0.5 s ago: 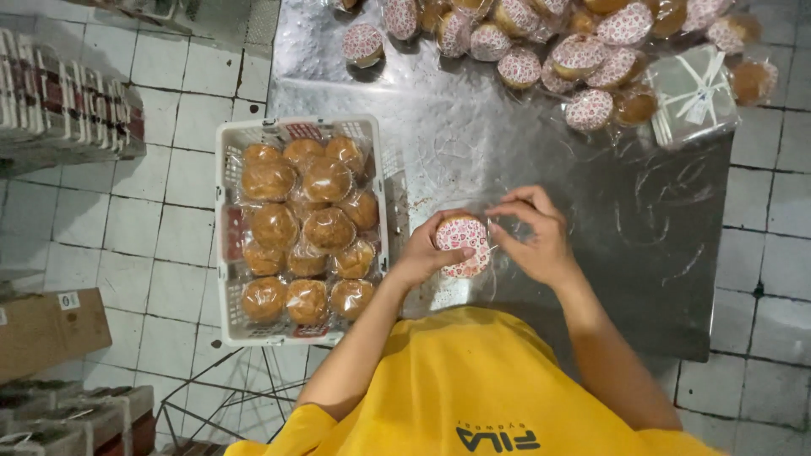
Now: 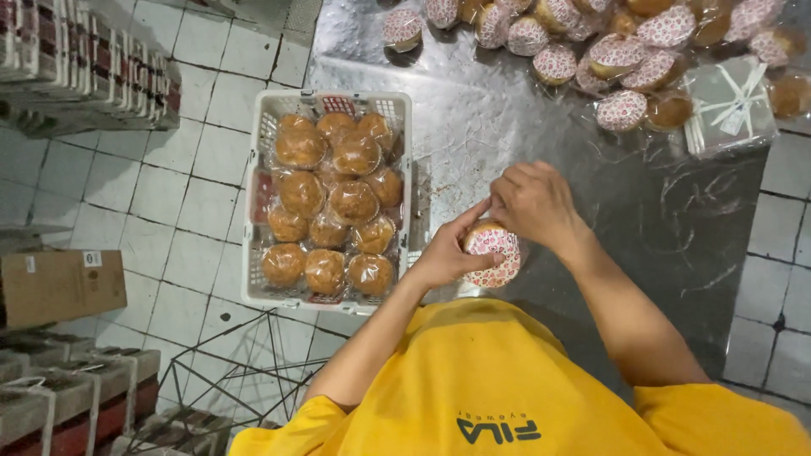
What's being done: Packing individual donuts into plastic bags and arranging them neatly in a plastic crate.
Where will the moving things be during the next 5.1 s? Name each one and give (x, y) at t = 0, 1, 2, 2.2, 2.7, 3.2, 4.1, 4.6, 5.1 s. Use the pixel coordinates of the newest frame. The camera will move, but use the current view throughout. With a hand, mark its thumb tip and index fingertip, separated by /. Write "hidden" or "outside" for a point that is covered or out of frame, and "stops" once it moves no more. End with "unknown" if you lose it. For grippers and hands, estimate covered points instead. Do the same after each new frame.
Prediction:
bagged donut in patterned paper liner: (490, 255) (527, 242) (499, 251) (466, 227) (305, 244) stops
bagged donut in patterned paper liner: (621, 110) (621, 110) (621, 110) (621, 110) (621, 110) (629, 107) (511, 233) (460, 260) (498, 283)
left hand: (497, 262)/(487, 197) (523, 211)/(518, 193) (478, 247)/(476, 248) (443, 246)/(440, 235) (307, 242)/(282, 226) (386, 209)/(382, 196) (506, 262)/(490, 205) (457, 272)/(459, 204) (497, 287)/(475, 197)
right hand: (500, 197)/(505, 194) (531, 250)/(533, 209) (512, 260)/(516, 259) (455, 239)/(470, 216) (341, 235)/(336, 229) (597, 130)/(628, 97) (511, 267)/(533, 202) (486, 248)/(480, 225) (483, 205)/(485, 198)

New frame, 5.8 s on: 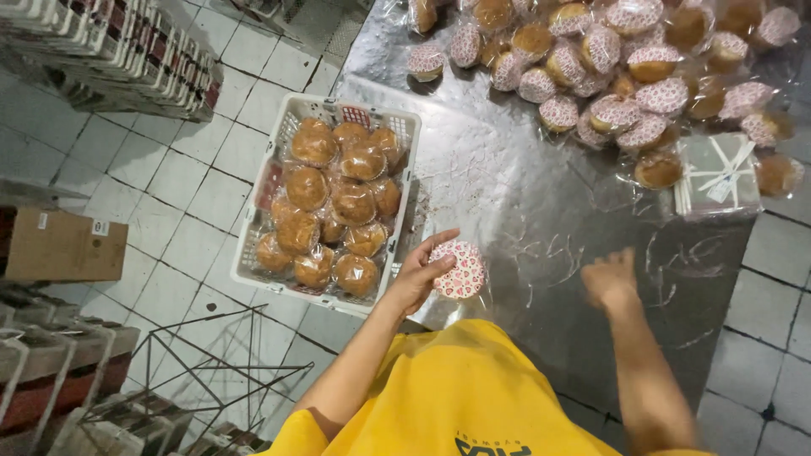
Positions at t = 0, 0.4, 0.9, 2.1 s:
bagged donut in patterned paper liner: (456, 270) (521, 244) (524, 285) (332, 243)
left hand: (451, 259)/(447, 229) (537, 275)/(492, 210) (501, 237)/(501, 236) (323, 253)/(315, 222)
right hand: (562, 276)/(570, 262) (513, 250)/(528, 228) (567, 244)/(571, 247) (352, 273)/(340, 231)

